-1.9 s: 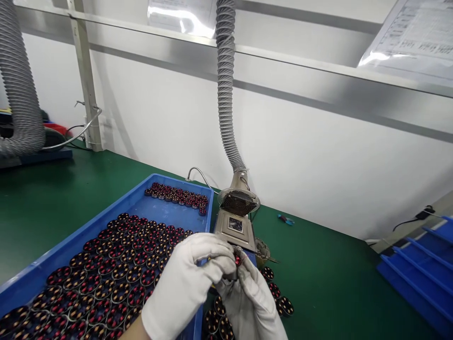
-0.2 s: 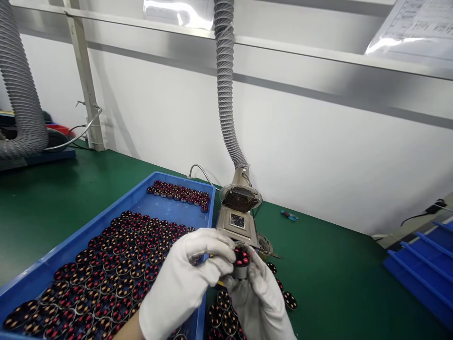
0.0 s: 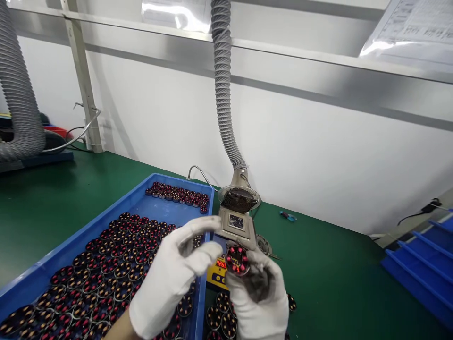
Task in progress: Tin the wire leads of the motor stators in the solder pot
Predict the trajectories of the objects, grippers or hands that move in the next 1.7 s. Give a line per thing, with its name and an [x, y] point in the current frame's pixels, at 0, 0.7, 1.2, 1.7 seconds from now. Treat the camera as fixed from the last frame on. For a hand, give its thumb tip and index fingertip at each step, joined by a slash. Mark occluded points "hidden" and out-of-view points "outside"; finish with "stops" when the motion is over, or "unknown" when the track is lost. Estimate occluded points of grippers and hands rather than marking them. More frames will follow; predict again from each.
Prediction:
motor stator with red windings: [238, 261] [233, 270] [224, 273] [220, 272]
left hand: [218, 254]/[224, 233] [229, 253]/[229, 244] [228, 254]/[229, 238] [226, 247]/[228, 254]
right hand: [226, 267]/[241, 254] [227, 272]/[237, 276] [220, 276]/[231, 276] [216, 276]/[225, 273]

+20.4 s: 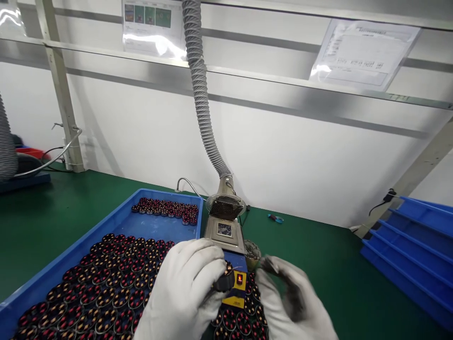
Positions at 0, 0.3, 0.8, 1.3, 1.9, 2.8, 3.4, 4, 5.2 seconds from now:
left hand: [225, 278]/[227, 266] [215, 277]/[233, 260] [210, 275]/[220, 252] [204, 257]/[212, 255] [211, 268]/[223, 274] [228, 297]/[231, 265] [208, 281]/[219, 274] [206, 280]/[220, 284] [201, 257]/[201, 242]
right hand: [254, 269]/[262, 262] [228, 270]/[222, 249] [235, 272]/[221, 254] [225, 271]/[216, 257] [221, 273]/[220, 255] [232, 268]/[219, 256] [233, 272]/[224, 261] [233, 278]/[222, 255] [210, 284]/[228, 278]

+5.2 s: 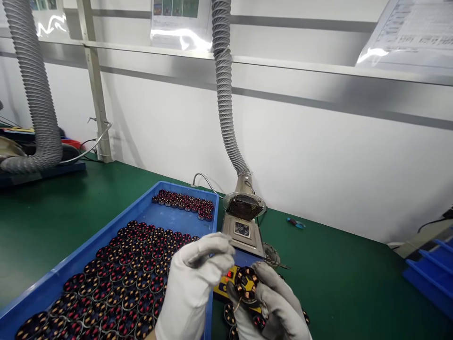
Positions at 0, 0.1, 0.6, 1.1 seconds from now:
motor stator with copper windings: [246, 284] [246, 287] [236, 291] [236, 286]
left hand: [227, 258]/[227, 242] [237, 263]/[238, 239] [241, 267]/[246, 252] [232, 251]/[234, 244]
right hand: [235, 287]/[259, 286] [236, 289]/[261, 289] [236, 294]/[240, 290] [232, 291]/[243, 294]

